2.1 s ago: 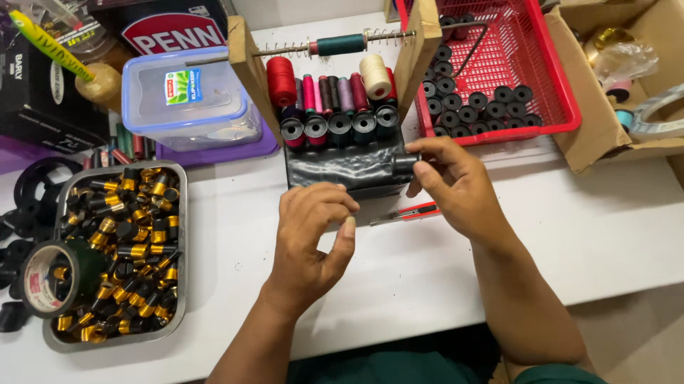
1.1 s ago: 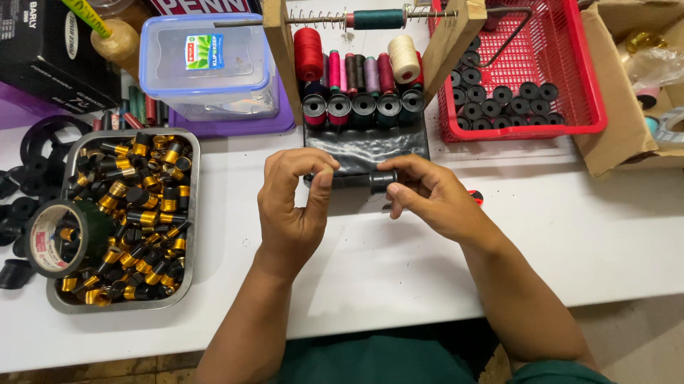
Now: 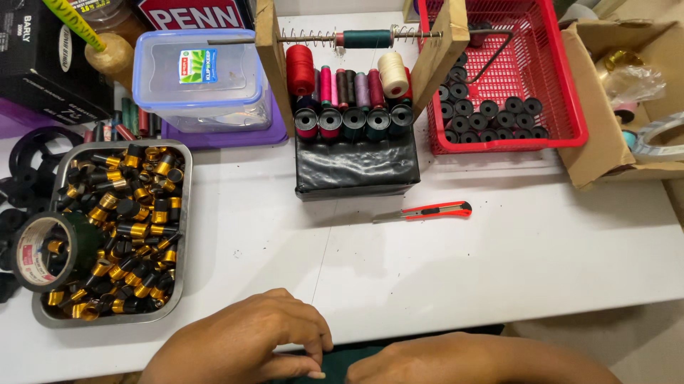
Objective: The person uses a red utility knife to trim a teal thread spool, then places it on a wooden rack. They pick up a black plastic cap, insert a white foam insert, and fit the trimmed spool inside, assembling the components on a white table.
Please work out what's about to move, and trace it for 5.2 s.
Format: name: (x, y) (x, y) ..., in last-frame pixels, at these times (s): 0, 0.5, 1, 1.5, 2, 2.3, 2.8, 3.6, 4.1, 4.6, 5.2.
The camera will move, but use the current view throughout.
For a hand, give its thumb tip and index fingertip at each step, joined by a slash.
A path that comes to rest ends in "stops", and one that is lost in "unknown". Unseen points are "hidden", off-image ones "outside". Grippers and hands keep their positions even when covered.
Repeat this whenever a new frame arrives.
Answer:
black plastic cap: hidden hidden hidden (380, 208) (397, 163) (410, 136) (406, 147) (375, 190) (395, 200) (455, 142) (398, 166)
left hand: (322, 375)/(314, 369) (318, 367)/(314, 369) (319, 357)/(314, 356) (325, 224)/(322, 221) (369, 231)/(353, 146) (407, 182)/(400, 164) (397, 190)/(396, 192) (343, 160)/(344, 158) (351, 160)/(352, 163) (405, 202)/(404, 201) (374, 185)/(373, 186)

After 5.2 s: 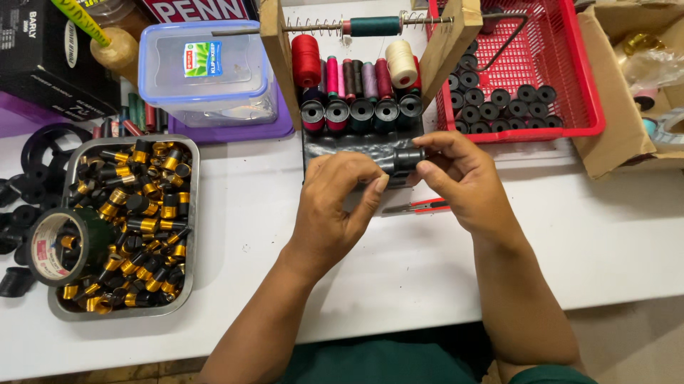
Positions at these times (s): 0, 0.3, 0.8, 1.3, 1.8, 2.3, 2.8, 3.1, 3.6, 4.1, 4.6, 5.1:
black plastic cap: (408, 159) (390, 178) (390, 186) (396, 191) (437, 158) (435, 141) (396, 176) (394, 188) (395, 192) (396, 194) (442, 151) (442, 143)
left hand: (384, 178)/(384, 179) (369, 164)/(368, 167) (366, 158)/(363, 162) (369, 160)/(366, 164) (401, 185)/(398, 184) (411, 195)/(409, 195) (378, 176)/(377, 175) (372, 170)/(369, 169) (368, 168)/(366, 167) (369, 165)/(366, 166) (398, 181)/(395, 182) (411, 195)/(408, 191)
right hand: (418, 165)/(416, 141) (403, 190)/(398, 164) (403, 198)/(399, 177) (409, 201)/(402, 176) (450, 170)/(454, 145) (440, 152)/(443, 131) (410, 176)/(405, 165) (400, 192)/(397, 174) (401, 199)/(396, 173) (405, 207)/(401, 185) (458, 159)/(458, 136) (462, 143)/(454, 129)

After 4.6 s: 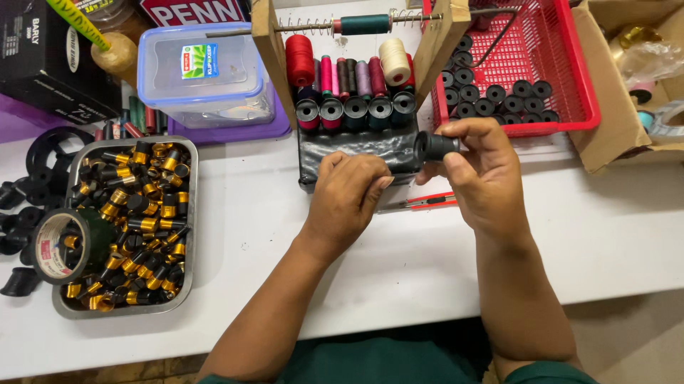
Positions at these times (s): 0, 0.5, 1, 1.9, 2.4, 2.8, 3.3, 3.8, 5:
black plastic cap: (434, 147) (435, 139) (415, 147) (387, 199) (455, 155) (447, 134) (406, 147) (382, 171) (395, 181)
left hand: (391, 177)/(388, 179) (404, 191)/(402, 187) (385, 182)/(381, 184) (366, 169)/(358, 167) (384, 189)/(385, 149) (393, 198)/(399, 190) (378, 189)/(377, 195) (355, 166)/(356, 170) (372, 168)/(374, 169)
right hand: (450, 154)/(450, 132) (453, 139)/(446, 125) (429, 142)/(423, 131) (393, 204)/(386, 185) (480, 159)/(471, 135) (470, 130)/(460, 118) (420, 146)/(415, 133) (393, 178)/(390, 162) (403, 195)/(404, 180)

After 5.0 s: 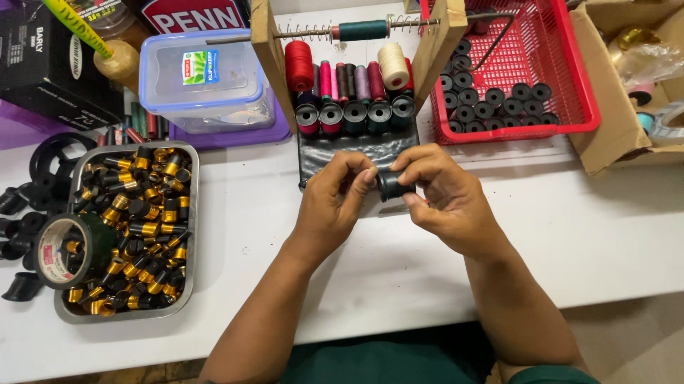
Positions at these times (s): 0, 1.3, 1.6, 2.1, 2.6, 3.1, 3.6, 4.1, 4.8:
black plastic cap: (394, 183) (395, 170) (400, 178) (402, 179) (402, 180) (402, 179) (402, 179) (440, 169) (427, 150)
left hand: (371, 171)/(374, 172) (387, 188)/(385, 152) (392, 195)/(392, 158) (394, 197)/(394, 160) (394, 197)/(394, 161) (394, 197)/(394, 160) (394, 196)/(394, 159) (387, 187)/(386, 150) (391, 200)/(393, 200)
right hand: (403, 198)/(404, 183) (417, 184)/(459, 129) (408, 195)/(401, 155) (407, 193)/(393, 167) (408, 194)/(398, 163) (408, 193)/(401, 156) (407, 191)/(394, 164) (452, 176)/(452, 148) (442, 142)/(435, 135)

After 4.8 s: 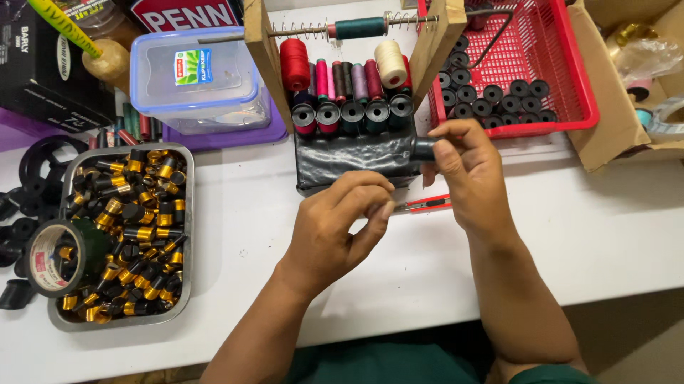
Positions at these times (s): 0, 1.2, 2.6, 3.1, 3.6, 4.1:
black plastic cap: (426, 149) (427, 201) (389, 176) (389, 181) (384, 191) (383, 193)
left hand: (392, 203)/(393, 203) (377, 178)/(372, 186) (361, 176)/(361, 180) (356, 171)/(356, 174) (352, 168)/(352, 171) (351, 166)/(351, 169)
right hand: (441, 141)/(434, 134) (436, 208)/(426, 184) (395, 181)/(391, 161) (394, 187)/(389, 167) (391, 200)/(385, 176) (393, 195)/(384, 182)

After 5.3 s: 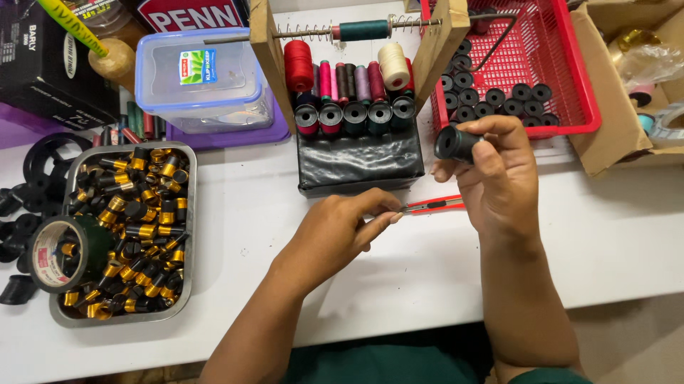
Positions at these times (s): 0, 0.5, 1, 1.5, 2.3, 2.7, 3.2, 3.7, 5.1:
black plastic cap: (456, 145) (435, 145) (387, 181) (383, 203) (390, 208) (427, 196) (438, 154) (423, 150) (387, 171)
left hand: (393, 218)/(400, 206) (396, 220)/(402, 214) (354, 180)/(357, 184) (348, 167)/(352, 169) (357, 168)/(359, 172) (377, 177)/(377, 185) (395, 189)/(400, 182) (389, 186)/(398, 176) (380, 179)/(379, 170)
right hand: (482, 148)/(476, 132) (447, 141)/(445, 130) (393, 190)/(394, 168) (389, 207)/(386, 186) (394, 216)/(391, 196) (437, 209)/(438, 183) (458, 156)/(455, 138) (433, 154)/(440, 138) (385, 180)/(381, 186)

